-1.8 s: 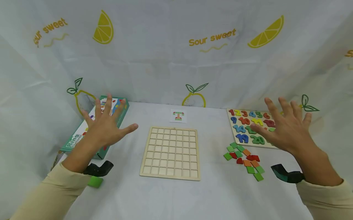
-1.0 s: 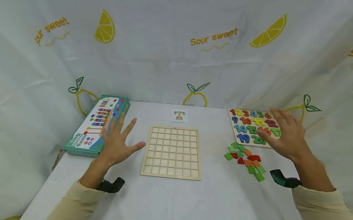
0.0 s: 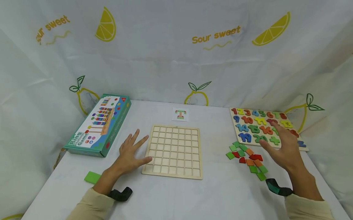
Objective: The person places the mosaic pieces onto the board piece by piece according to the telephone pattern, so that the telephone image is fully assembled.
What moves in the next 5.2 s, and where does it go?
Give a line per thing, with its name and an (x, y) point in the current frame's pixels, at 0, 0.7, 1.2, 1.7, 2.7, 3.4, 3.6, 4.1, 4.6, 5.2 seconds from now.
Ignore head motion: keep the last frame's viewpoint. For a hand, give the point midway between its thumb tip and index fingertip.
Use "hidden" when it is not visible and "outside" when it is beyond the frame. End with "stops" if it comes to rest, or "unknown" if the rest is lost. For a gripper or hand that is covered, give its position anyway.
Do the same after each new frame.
green square mosaic tile: (263, 169) (263, 169) (263, 169) (263, 169) (263, 169) (261, 165) (262, 164) (268, 158) (258, 146) (234, 136)
left hand: (154, 147) (158, 157) (159, 159) (160, 160) unknown
right hand: (271, 132) (276, 142) (277, 149) (274, 151) (266, 169) (265, 167) (266, 167) (273, 160) (262, 147) (238, 138)

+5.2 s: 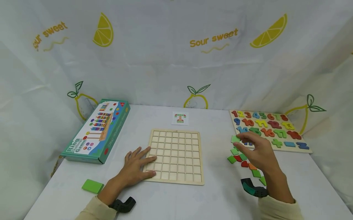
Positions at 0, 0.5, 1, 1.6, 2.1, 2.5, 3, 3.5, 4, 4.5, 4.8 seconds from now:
green square mosaic tile: (236, 139) (213, 135) (198, 136) (191, 142) (189, 146) stops
right hand: (240, 141) (217, 137) (201, 138) (194, 144) (192, 148) (192, 148) (196, 142) (210, 141) (229, 143) (248, 146) (261, 145)

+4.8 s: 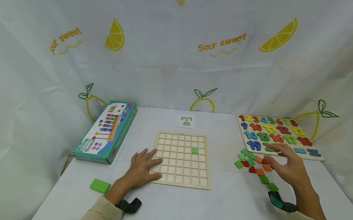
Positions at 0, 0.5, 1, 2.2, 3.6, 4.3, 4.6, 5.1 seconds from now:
red quarter-circle mosaic tile: (273, 165) (273, 165) (273, 165) (276, 166) (280, 165) (284, 158) (280, 151) (264, 141)
right hand: (270, 150) (283, 156) (280, 160) (281, 165) (282, 166) (287, 158) (283, 151) (266, 141)

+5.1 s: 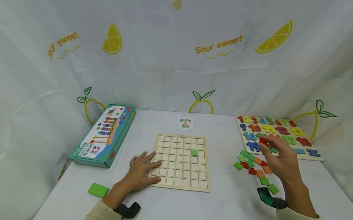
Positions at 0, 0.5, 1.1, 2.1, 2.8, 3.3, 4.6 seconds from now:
red quarter-circle mosaic tile: (263, 142) (236, 137) (211, 135) (195, 142) (194, 145) stops
right hand: (265, 141) (238, 136) (212, 136) (196, 144) (194, 145) (200, 136) (251, 141)

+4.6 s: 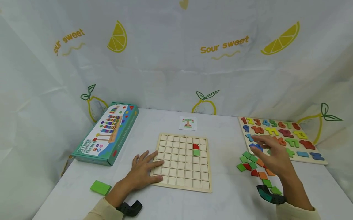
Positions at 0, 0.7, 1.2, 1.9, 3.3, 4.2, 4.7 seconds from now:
green square mosaic tile: (244, 159) (244, 159) (244, 159) (240, 157) (243, 143) (207, 130) (194, 136)
right hand: (255, 143) (251, 151) (247, 157) (244, 158) (246, 146) (210, 132) (197, 138)

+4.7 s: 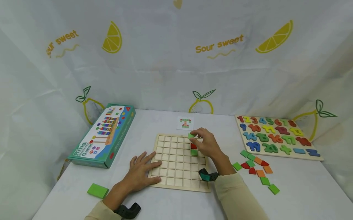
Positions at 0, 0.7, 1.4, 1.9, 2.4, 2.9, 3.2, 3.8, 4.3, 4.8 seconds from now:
green square mosaic tile: (191, 136) (187, 145) stops
right hand: (194, 138) (190, 145) (192, 140) (206, 135) (226, 138) (247, 145) (255, 149) (258, 158) (255, 164) (256, 165)

